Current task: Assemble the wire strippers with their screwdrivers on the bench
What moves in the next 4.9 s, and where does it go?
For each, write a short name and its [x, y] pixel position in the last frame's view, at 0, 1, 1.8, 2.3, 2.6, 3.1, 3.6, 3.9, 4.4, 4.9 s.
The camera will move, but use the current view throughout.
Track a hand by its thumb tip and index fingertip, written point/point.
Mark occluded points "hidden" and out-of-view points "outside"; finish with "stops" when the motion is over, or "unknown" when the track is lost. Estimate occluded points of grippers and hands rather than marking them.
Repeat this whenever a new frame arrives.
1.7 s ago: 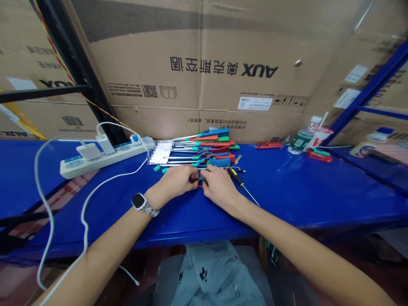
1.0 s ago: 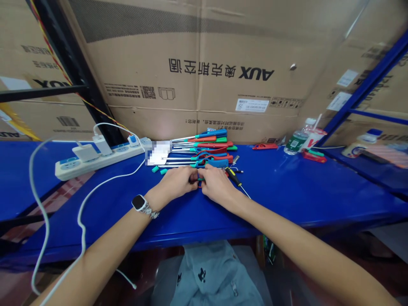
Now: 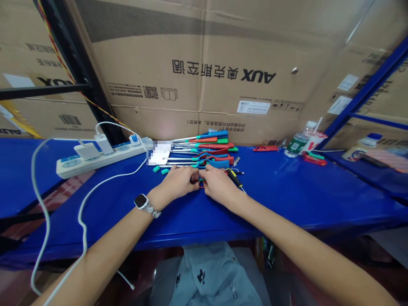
red utility lighter with long metal nozzle: [201, 184] [201, 184] [202, 184] [207, 183] [207, 183] [211, 181] [211, 182] [209, 181] [201, 182] [201, 182]
left hand: [196, 184]/[194, 184] [195, 184]/[193, 184] [196, 182]/[201, 181] [205, 188]/[207, 184] [204, 188]/[207, 184] [214, 184]/[212, 181] [213, 184]/[212, 180] [213, 180]/[209, 175] [195, 154]/[196, 156] [193, 146]/[192, 147]
right hand: [206, 180]/[200, 180] [205, 180]/[202, 184] [209, 185]/[202, 172] [216, 184]/[212, 182] [215, 184]/[212, 182] [220, 181]/[211, 178] [221, 186]/[213, 182] [223, 182]/[214, 178] [216, 152]/[213, 152] [220, 150]/[217, 151]

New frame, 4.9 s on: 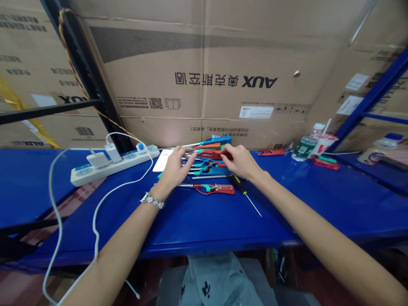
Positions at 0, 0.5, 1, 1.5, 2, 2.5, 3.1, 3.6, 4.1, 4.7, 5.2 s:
red utility lighter with long metal nozzle: [205, 189] [205, 189] [205, 189] [202, 189] [205, 187] [206, 188] [205, 190] [203, 190] [207, 176] [188, 177] [144, 179]
red plastic handle cover: [214, 156] [213, 176] [210, 183] [209, 186] [212, 186] [214, 187] [214, 190] [208, 189] [213, 182] [194, 189] [130, 212]
small green plastic collar: [169, 178] [169, 178] [169, 178] [169, 178] [169, 178] [169, 178] [169, 178] [169, 178] hidden hidden [179, 176]
left hand: [196, 153]/[195, 154] [204, 164]/[197, 173] [197, 161]/[190, 172] [203, 172]/[200, 178] [212, 198]/[210, 185] [210, 196]/[209, 187] [208, 197]/[208, 189] [209, 200]/[210, 189] [193, 160]/[180, 178] [196, 157]/[198, 167] [162, 175]/[162, 178]
right hand: [223, 156]/[220, 157] [213, 180]/[211, 173] [213, 190]/[212, 182] [211, 194]/[210, 186] [211, 194]/[210, 186] [212, 193]/[212, 186] [214, 196]/[211, 187] [205, 188]/[214, 192] [208, 174]/[216, 183] [191, 176]/[199, 190] [177, 179]/[177, 176]

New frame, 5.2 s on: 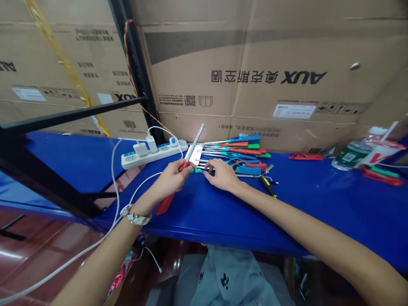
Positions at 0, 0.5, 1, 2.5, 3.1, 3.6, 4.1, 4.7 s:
red utility lighter with long metal nozzle: [182, 168] [189, 171] [227, 170] [226, 169] [226, 168] [225, 169] [228, 168] [223, 167]
small green plastic collar: [207, 170] [214, 160] [269, 155] [268, 155] [266, 155] [265, 157] [269, 155] hidden
left hand: [196, 167]/[195, 169] [195, 171]/[194, 176] [233, 170]/[228, 176] [229, 170]/[223, 176] [229, 169]/[224, 173] [229, 170]/[224, 173] [231, 169]/[225, 173] [229, 168]/[223, 169]
right hand: [205, 172]/[205, 170] [212, 160]/[212, 158] [268, 147]/[264, 151] [258, 155]/[263, 159] [261, 146]/[267, 163] [255, 149]/[266, 162] [262, 141]/[270, 162] unknown

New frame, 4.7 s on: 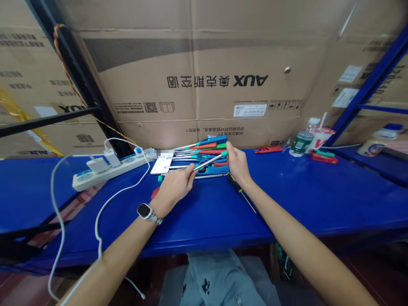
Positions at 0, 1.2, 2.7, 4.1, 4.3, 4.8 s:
red utility lighter with long metal nozzle: [191, 172] [195, 173] [210, 170] [195, 192] stops
red plastic handle cover: hidden hidden [201, 176] [201, 190] [208, 191] [208, 191]
small green plastic collar: hidden [197, 171] [219, 164] hidden hidden hidden
black and yellow screwdriver: [239, 188] [239, 188] hidden hidden [235, 185] [233, 178]
left hand: [196, 171]/[192, 174] [197, 177]/[198, 162] [203, 181]/[200, 186] [192, 175]/[191, 184] [195, 178]/[194, 186] [217, 181]/[213, 180]

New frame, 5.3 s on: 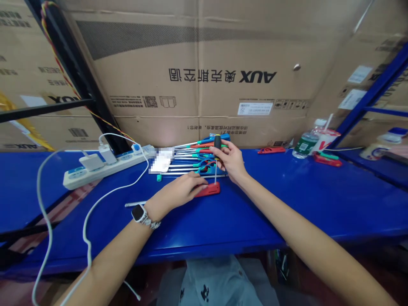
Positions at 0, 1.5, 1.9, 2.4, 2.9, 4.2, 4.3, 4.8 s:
black and yellow screwdriver: [217, 152] [229, 159] [231, 159] [227, 162] [226, 162] [231, 160] stops
left hand: [206, 188]/[209, 190] [206, 182]/[202, 179] [207, 181]/[206, 184] [205, 182]/[204, 185] [205, 183]/[199, 186] [215, 192]/[207, 189] stops
right hand: [210, 147]/[216, 143] [221, 153]/[229, 153] [222, 154]/[230, 153] [218, 158]/[227, 156] [217, 159]/[226, 158] [220, 158]/[230, 157] stops

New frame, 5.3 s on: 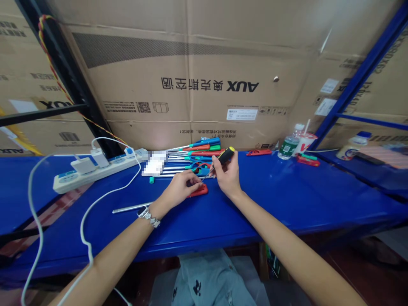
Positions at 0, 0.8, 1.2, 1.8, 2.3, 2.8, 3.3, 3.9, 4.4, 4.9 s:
black and yellow screwdriver: [222, 160] [218, 160] [214, 162] [207, 159] [206, 157] [208, 160] [206, 160] [206, 160] [204, 162] [206, 159]
left hand: [202, 183]/[201, 186] [205, 193]/[202, 186] [206, 193]/[202, 187] [216, 150]/[207, 147] [211, 149]/[210, 145] [214, 150]/[217, 151] [210, 147]/[216, 153] [209, 147]/[214, 152] [208, 146]/[213, 145] [207, 147]/[213, 151]
right hand: [212, 157]/[222, 157] [207, 161]/[217, 157] [203, 164]/[211, 160] [198, 164]/[200, 163] [200, 166]/[206, 169] [202, 167]/[201, 168] [201, 166]/[201, 168] [201, 167]/[200, 170] [199, 168]/[199, 172] [202, 167]/[201, 167]

